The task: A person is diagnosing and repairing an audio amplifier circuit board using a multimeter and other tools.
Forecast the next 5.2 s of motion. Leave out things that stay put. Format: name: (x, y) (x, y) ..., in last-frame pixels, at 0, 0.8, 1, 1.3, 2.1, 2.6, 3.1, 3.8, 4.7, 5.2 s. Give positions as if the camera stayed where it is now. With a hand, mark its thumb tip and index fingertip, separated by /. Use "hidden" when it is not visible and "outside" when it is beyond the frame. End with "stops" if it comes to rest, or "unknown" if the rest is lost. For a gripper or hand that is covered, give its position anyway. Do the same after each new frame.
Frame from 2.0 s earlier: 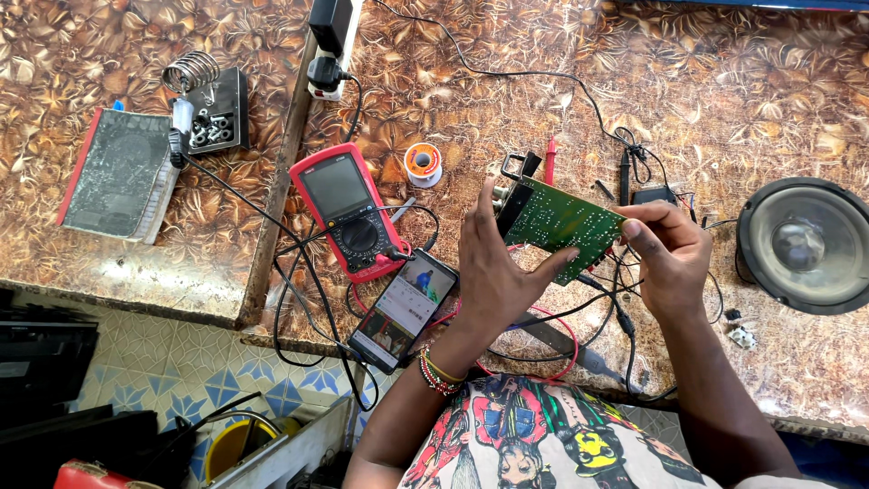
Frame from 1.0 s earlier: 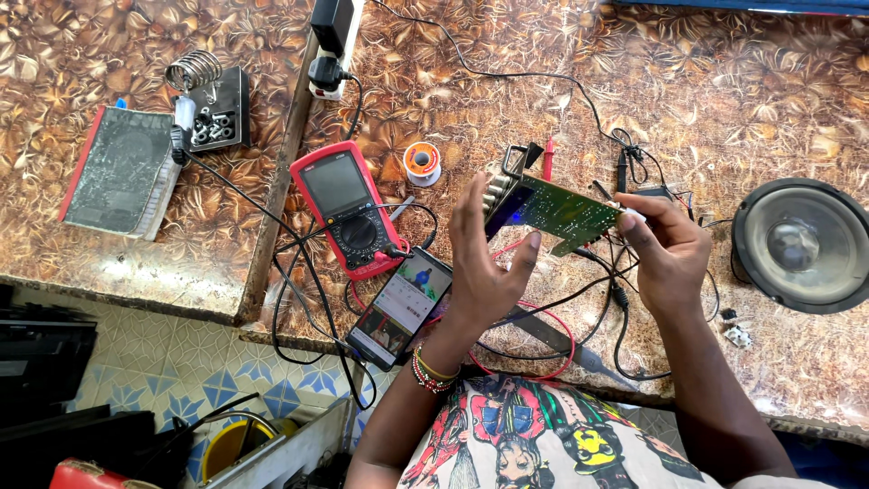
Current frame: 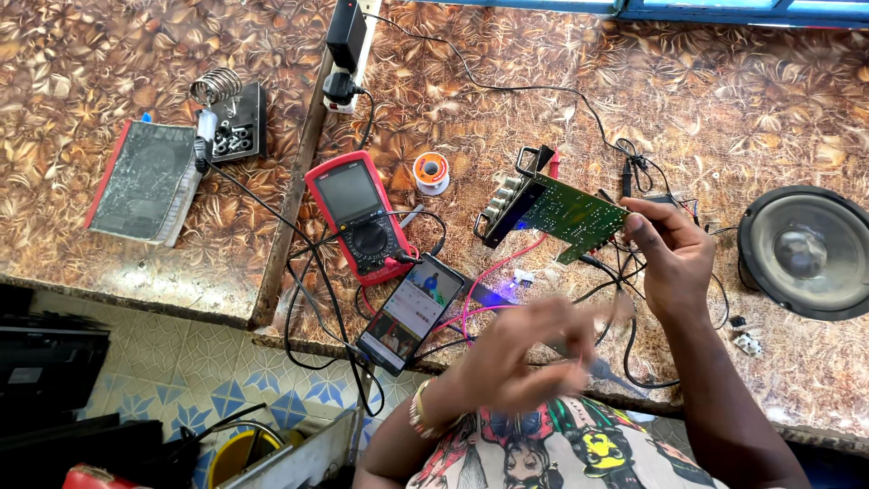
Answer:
amplifier circuit board with knob panel: (557, 216) (557, 210) (557, 209) (557, 209) (552, 210) (552, 209) (549, 211) (547, 220) (525, 229) (524, 225)
left hand: (564, 398)/(607, 381) (606, 313)/(575, 239) (606, 308)/(579, 235) (607, 301)/(584, 230) (598, 305)/(571, 234) (600, 305)/(572, 237) (591, 298)/(575, 232) (481, 224)/(483, 203) (481, 228)/(473, 198) (482, 232)/(469, 203)
right hand: (631, 220)/(627, 205) (629, 219)/(626, 202) (627, 220)/(624, 204) (626, 219)/(627, 202) (623, 219)/(623, 203) (621, 219)/(621, 203) (619, 223)/(621, 207) (597, 253)/(607, 219) (587, 274)/(591, 243) (656, 250)/(602, 236)

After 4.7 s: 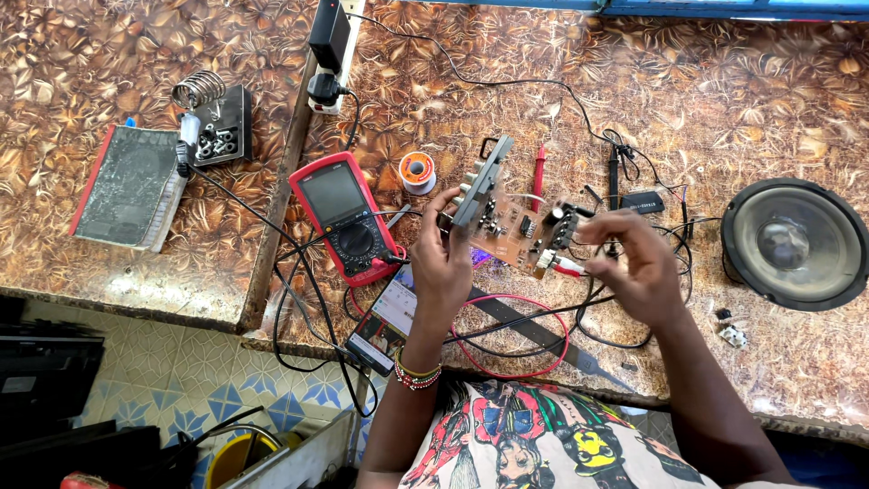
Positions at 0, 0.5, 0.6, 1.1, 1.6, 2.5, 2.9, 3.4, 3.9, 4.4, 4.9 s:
left hand: (464, 224)/(457, 195) (467, 228)/(454, 199) (470, 233)/(457, 200) (469, 246)/(454, 198) (467, 233)/(447, 201) (470, 232)/(447, 204) (470, 230)/(446, 203) (468, 227)/(451, 202) (461, 225)/(449, 203) stops
right hand: (573, 268)/(577, 237) (639, 242)/(586, 229) (641, 243)/(585, 231) (730, 466)/(596, 465) (510, 321)/(516, 273) (503, 270)/(522, 244) (528, 265)/(538, 236) (573, 250)/(574, 233) (574, 243)/(576, 241) (577, 245)/(572, 243) (565, 254)/(569, 243)

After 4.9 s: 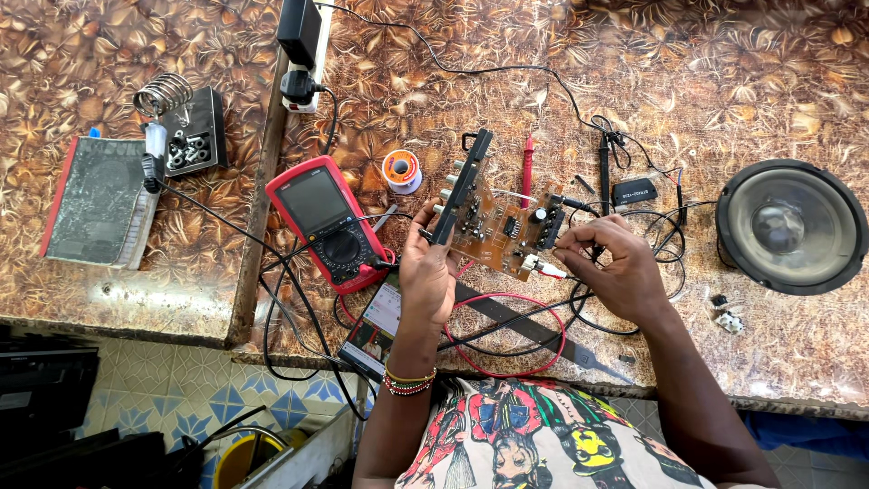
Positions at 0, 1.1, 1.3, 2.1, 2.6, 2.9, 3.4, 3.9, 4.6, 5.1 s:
left hand: (446, 226)/(435, 207) (453, 227)/(438, 205) (454, 229)/(439, 206) (453, 232)/(433, 206) (453, 235)/(435, 207) (455, 248)/(437, 214) stops
right hand: (557, 255)/(560, 243) (561, 247)/(559, 238) (562, 246)/(560, 238) (563, 243)/(559, 235) (561, 242)/(562, 234) (569, 235)/(565, 228) outside/(572, 472) (580, 364)/(519, 345) (493, 279)/(519, 242) (494, 278)/(520, 252)

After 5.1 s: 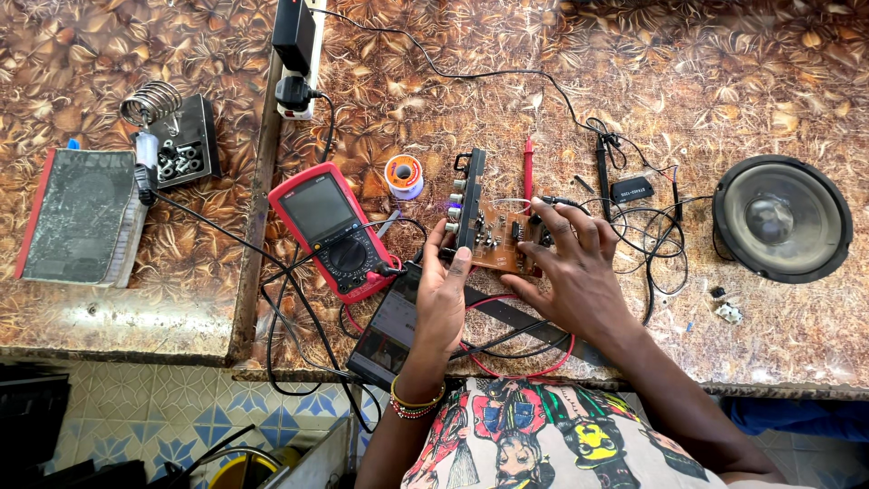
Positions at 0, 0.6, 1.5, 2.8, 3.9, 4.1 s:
left hand: (463, 250)/(443, 217) (466, 250)/(445, 217) (472, 268)/(454, 226) (467, 252)/(449, 220) stops
right hand: (504, 280)/(528, 253) (508, 279)/(526, 254) (523, 190)/(528, 184) (511, 276)/(527, 238) (515, 281)/(530, 241) (538, 269)/(548, 230)

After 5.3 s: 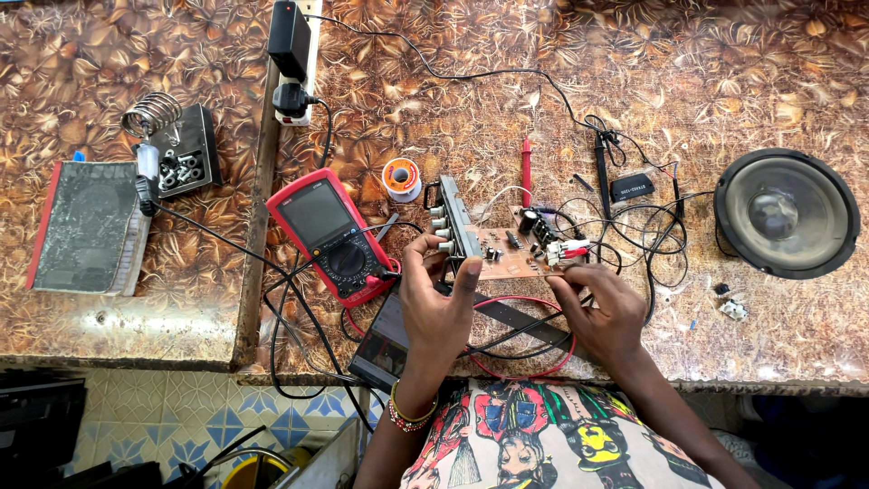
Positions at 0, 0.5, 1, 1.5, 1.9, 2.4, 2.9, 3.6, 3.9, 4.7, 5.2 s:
amplifier circuit board with knob panel: (498, 244) (499, 252) (509, 259) (518, 246) (522, 242) (522, 223) (520, 219) (517, 217) stops
left hand: (475, 264)/(440, 243) (460, 265)/(440, 250) (513, 302)/(455, 242) (495, 263)/(453, 216) (492, 259)/(446, 205) (493, 259)/(455, 209) (493, 251)/(453, 206) (491, 252)/(446, 215) stops
right hand: (553, 279)/(561, 277) (548, 284)/(572, 245) (567, 271)/(587, 232) (693, 389)/(588, 383) (741, 484)/(683, 478) (538, 306)/(540, 250) (523, 287)/(544, 230) (515, 298)/(539, 237) (517, 296)/(540, 235) (513, 303)/(535, 239) (513, 303)/(530, 241)

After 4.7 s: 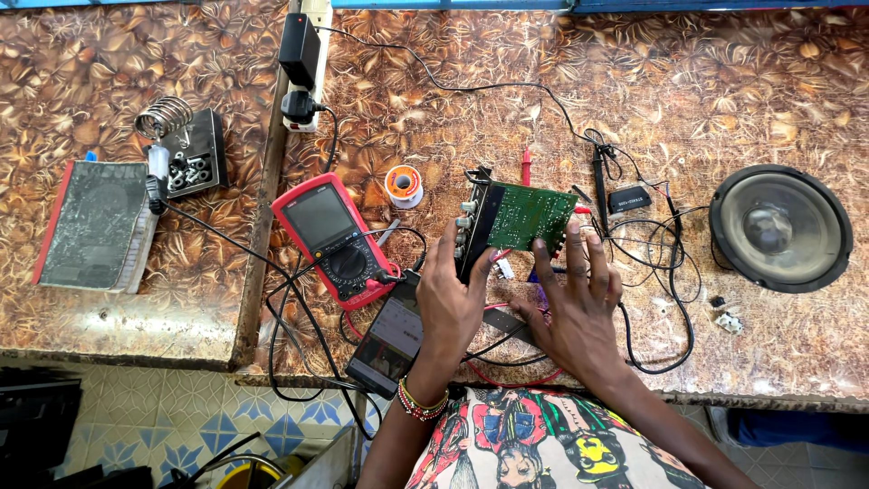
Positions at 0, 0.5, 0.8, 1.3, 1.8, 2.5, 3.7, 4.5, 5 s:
amplifier circuit board with knob panel: (516, 219) (515, 218) (513, 219) (513, 219) (513, 218) (514, 219) (492, 208) (499, 212) (498, 214)
left hand: (494, 251)/(449, 219) (488, 254)/(445, 221) (489, 252)/(445, 220) (488, 254)/(445, 219) (488, 253)/(445, 219) (486, 256)/(444, 221) (460, 249)/(424, 223) stops
right hand: (512, 307)/(535, 244) (512, 307)/(530, 246) (514, 310)/(534, 251) (514, 293)/(542, 232) (508, 303)/(534, 239) (513, 304)/(533, 247) (552, 264)/(560, 245) (541, 265)/(544, 256) (542, 267)/(543, 257)

